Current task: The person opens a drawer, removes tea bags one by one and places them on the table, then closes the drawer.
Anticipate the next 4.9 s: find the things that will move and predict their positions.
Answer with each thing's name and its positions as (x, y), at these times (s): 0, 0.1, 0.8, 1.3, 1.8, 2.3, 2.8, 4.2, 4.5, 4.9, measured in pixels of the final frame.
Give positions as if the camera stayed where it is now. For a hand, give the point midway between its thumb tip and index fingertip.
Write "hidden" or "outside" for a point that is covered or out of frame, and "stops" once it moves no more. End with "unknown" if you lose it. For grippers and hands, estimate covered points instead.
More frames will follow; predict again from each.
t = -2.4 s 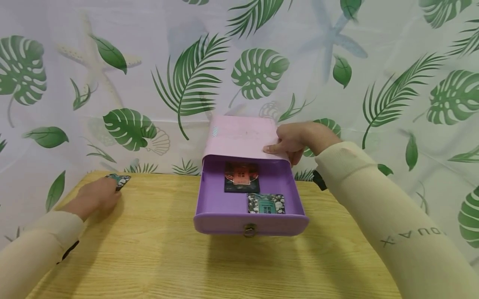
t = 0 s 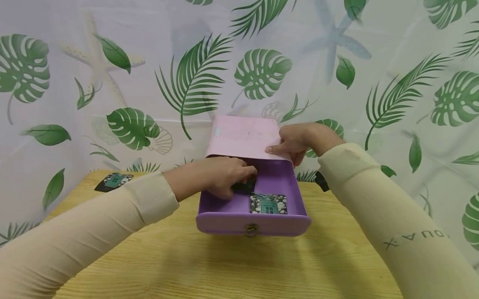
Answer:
red and black tea bag: (244, 182) (244, 181) (245, 175) (222, 159) (210, 151) (190, 144) (175, 147) (145, 200) (142, 199) (139, 191)
left hand: (250, 181) (250, 180) (248, 176) (233, 161) (215, 151) (196, 141) (182, 146) (154, 203) (154, 211) (153, 205)

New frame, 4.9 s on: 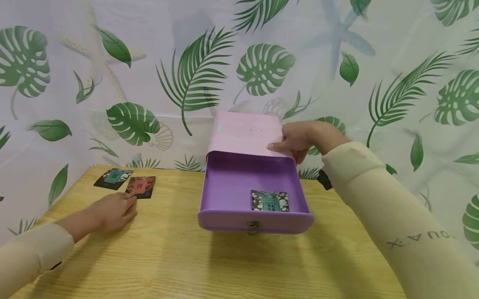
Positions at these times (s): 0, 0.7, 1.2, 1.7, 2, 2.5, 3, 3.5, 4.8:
teal and black tea bag: (270, 202) (270, 202) (270, 202) (270, 202) (270, 202) (270, 202) (270, 202) (270, 202) (244, 196)
left hand: (153, 201) (151, 193) (154, 192) (156, 182) (166, 165) (206, 164) (248, 182) (263, 198) (246, 192)

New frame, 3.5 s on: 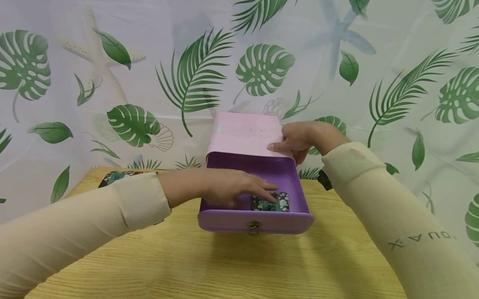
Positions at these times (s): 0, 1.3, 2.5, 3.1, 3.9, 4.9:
teal and black tea bag: (270, 202) (244, 196) (228, 153) (206, 144) (176, 142) (172, 174)
left hand: (263, 198) (246, 192) (232, 157) (213, 147) (185, 142) (184, 168)

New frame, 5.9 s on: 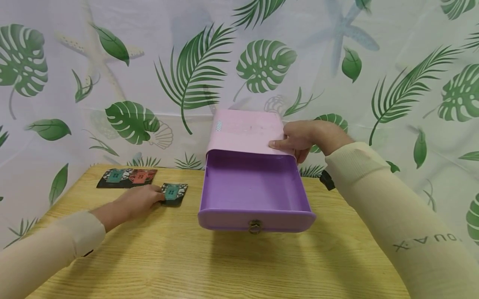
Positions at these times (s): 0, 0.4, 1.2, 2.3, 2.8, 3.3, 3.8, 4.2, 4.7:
teal and black tea bag: (173, 194) (172, 192) (169, 180) stops
left hand: (177, 199) (180, 208) (181, 192) (178, 193) (186, 186) (204, 171) (220, 188) (240, 215) (255, 236)

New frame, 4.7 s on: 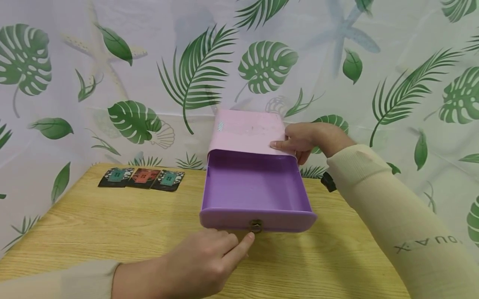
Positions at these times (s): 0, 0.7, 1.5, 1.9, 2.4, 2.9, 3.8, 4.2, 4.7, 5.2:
purple drawer with ring pull: (257, 196) (256, 196) (257, 195) (256, 196) (256, 195) (254, 192) (254, 181) (253, 174) (252, 166) (252, 161)
left hand: (255, 236) (261, 230) (255, 229) (259, 232) (261, 230) (257, 221) (258, 202) (258, 190) (258, 179) (259, 174)

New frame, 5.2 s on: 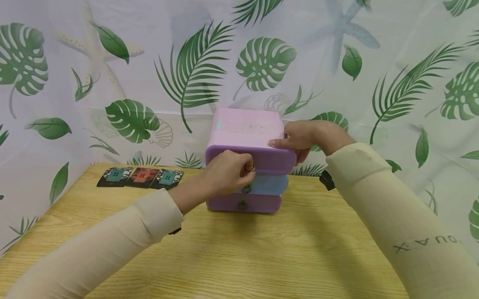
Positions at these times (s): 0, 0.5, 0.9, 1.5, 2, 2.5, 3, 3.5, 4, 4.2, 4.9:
blue drawer with ring pull: (249, 185) (249, 185) (246, 181) (248, 181) (248, 183) (245, 181) (241, 184) (243, 185) (244, 189) (243, 191) (244, 196)
left hand: (257, 172) (255, 193) (253, 199) (253, 197) (255, 196) (254, 195) (254, 198) (255, 200) (255, 207) (256, 210) (255, 219)

